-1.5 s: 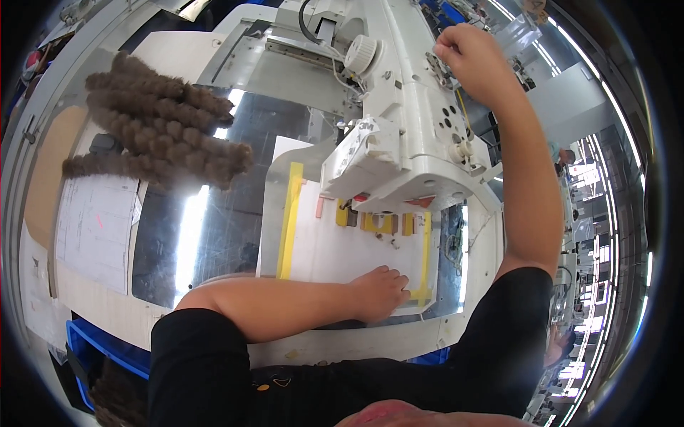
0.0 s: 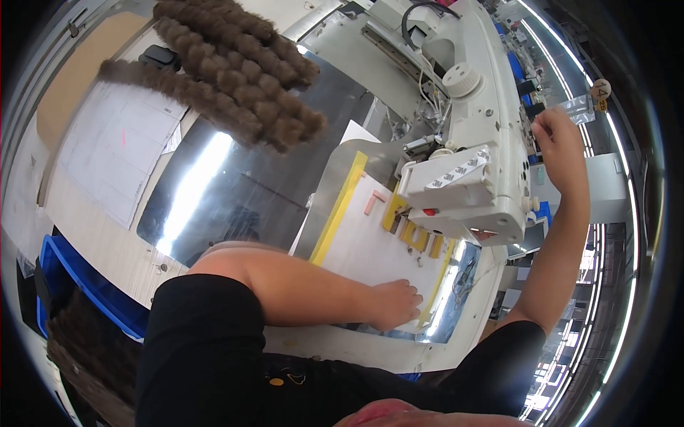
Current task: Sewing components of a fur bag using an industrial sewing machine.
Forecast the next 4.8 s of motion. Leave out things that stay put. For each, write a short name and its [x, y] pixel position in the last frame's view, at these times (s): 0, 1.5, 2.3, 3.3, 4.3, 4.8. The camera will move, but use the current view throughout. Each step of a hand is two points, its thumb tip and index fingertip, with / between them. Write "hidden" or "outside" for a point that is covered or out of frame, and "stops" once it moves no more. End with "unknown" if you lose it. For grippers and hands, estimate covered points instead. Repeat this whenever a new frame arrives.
brown fur bag panel with silver logo and black tabs: [91, 358] [91, 358] [108, 375] [96, 368] [386, 423] [372, 351]
left hand: [399, 317]/[404, 314] [394, 315]/[401, 302] [54, 297]/[41, 299] unknown
right hand: [537, 125]/[542, 128] outside [409, 283]/[403, 286] [401, 288]/[398, 291] [330, 346]/[319, 304] [397, 304]/[396, 280]

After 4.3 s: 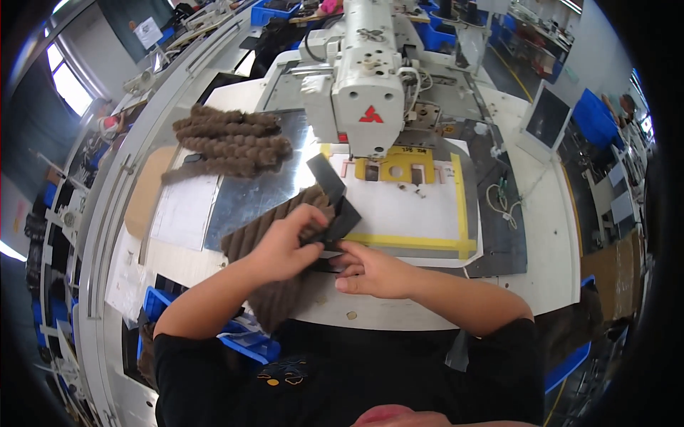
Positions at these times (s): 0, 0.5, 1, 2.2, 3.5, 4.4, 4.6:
brown fur bag panel with silver logo and black tabs: [273, 256] [369, 272] [378, 273] [417, 235] [395, 251] [402, 260] [406, 266]
left hand: [319, 245]/[320, 223] [365, 212]/[357, 192] [363, 227]/[387, 203] [345, 175]/[336, 166] [347, 213]/[340, 194] [362, 235]/[347, 217] [364, 247]/[354, 223]
right hand: [337, 281]/[333, 258] [418, 240]/[406, 219] [422, 218]/[417, 203] [450, 180]/[453, 167] [438, 234]/[441, 217] [450, 235]/[450, 220] [455, 237]/[455, 222]

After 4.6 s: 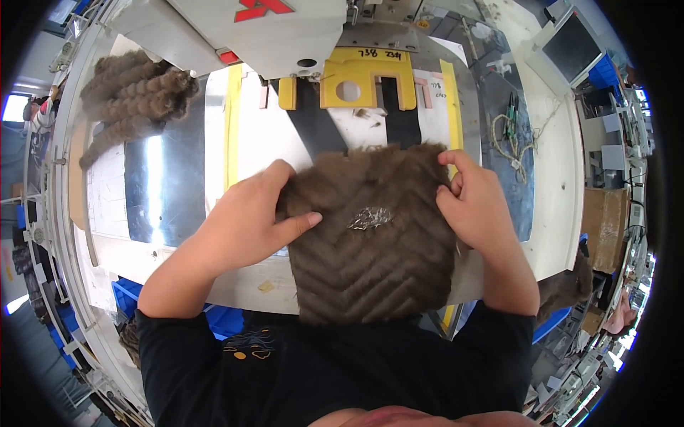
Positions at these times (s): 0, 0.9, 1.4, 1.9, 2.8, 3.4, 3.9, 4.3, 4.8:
brown fur bag panel with silver logo and black tabs: [371, 235] [352, 187] [353, 179] [356, 172] [350, 171] stops
left hand: [307, 214]/[289, 174] [276, 126]/[274, 106] [270, 115]/[271, 92] [269, 119]/[265, 113] [270, 123]/[272, 106] [280, 123]/[281, 99] [275, 124]/[282, 99] [250, 107]/[252, 96] [135, 148]/[137, 127]
right hand: [445, 189]/[445, 165] [427, 133]/[427, 115] [425, 116]/[422, 102] [422, 123]/[421, 97] [427, 120]/[423, 97] [437, 115]/[431, 96] [437, 112]/[431, 89] [438, 116]/[433, 94] [429, 113]/[427, 93]

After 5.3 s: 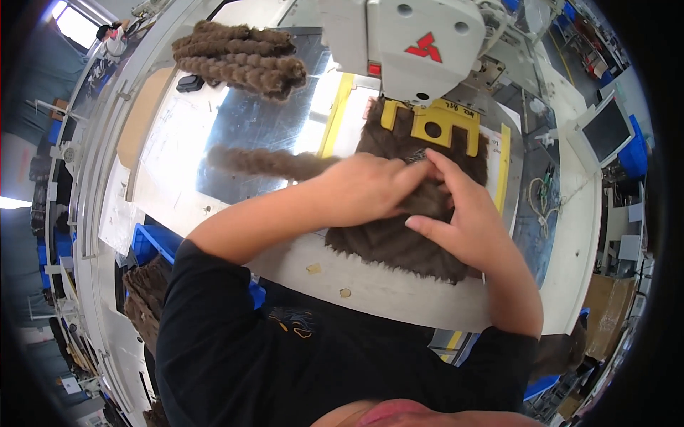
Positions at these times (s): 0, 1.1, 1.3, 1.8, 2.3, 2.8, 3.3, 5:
brown fur handle strip: [315, 169] [441, 190] [441, 152] [448, 178] [438, 173] [401, 152] [403, 229] [387, 208]
left hand: [398, 202]/[424, 166] [393, 193]/[420, 168] [428, 164]/[431, 129] [414, 198]/[430, 151] [429, 183]/[433, 145] [380, 104]/[381, 77] [405, 176]/[414, 162] [382, 164]/[413, 150]
right hand: [424, 208]/[433, 163] [507, 223]/[522, 183] [452, 187]/[460, 142] [454, 201]/[454, 177] [446, 208]/[451, 194] [427, 223]/[447, 208] [421, 201]/[434, 150] [421, 122]/[430, 125]

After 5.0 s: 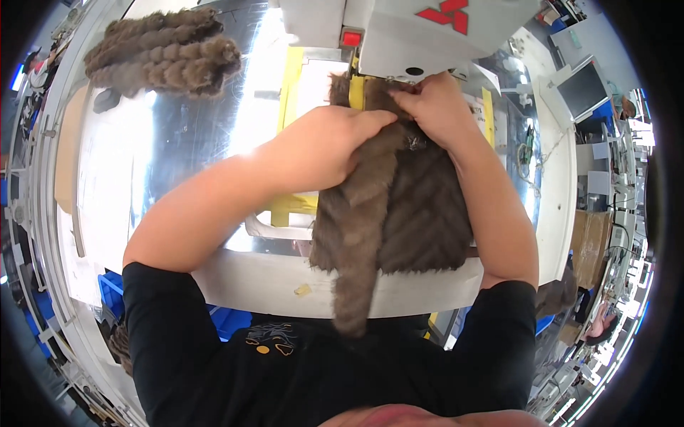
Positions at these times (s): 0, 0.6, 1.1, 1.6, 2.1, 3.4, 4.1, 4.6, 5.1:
brown fur handle strip: [366, 203] [372, 198] [369, 205] [368, 199] [373, 197] [373, 190] [369, 188] [371, 193] [372, 200]
left hand: [352, 153]/[388, 130] [358, 134]/[378, 117] [354, 131]/[381, 107] [361, 120]/[375, 97] [360, 125]/[370, 107] [355, 132]/[374, 107] [353, 133]/[370, 114] [366, 129]/[374, 115] [359, 152]/[388, 129]
right hand: [390, 93]/[399, 94] [382, 90]/[398, 86] [382, 92]/[397, 89] [390, 89]/[397, 88] [393, 82]/[391, 67] [406, 120]/[393, 108] [407, 121]/[393, 108] [412, 119]/[397, 105] [417, 115]/[400, 105]

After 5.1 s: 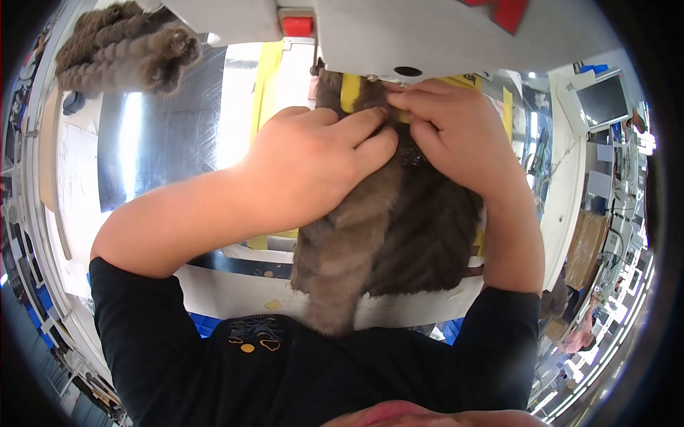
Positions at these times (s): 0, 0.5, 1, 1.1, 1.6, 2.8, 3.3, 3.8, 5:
brown fur handle strip: [355, 219] [358, 216] [366, 211] [368, 209] [361, 206] [313, 213] [319, 222] [338, 236] [288, 238]
left hand: [342, 160]/[380, 133] [344, 155]/[374, 124] [350, 131]/[379, 96] [355, 128]/[383, 92] [339, 125]/[367, 82] [297, 133]/[338, 86] [301, 145]/[341, 103] [289, 153]/[351, 112] [260, 249]/[306, 236]
right hand: [418, 115]/[398, 100] [421, 112]/[396, 91] [422, 93]/[411, 79] [423, 86]/[415, 72] [413, 70]/[410, 55] [384, 129]/[369, 115] [384, 154]/[381, 148] [407, 171]/[404, 163] [338, 147]/[336, 141]

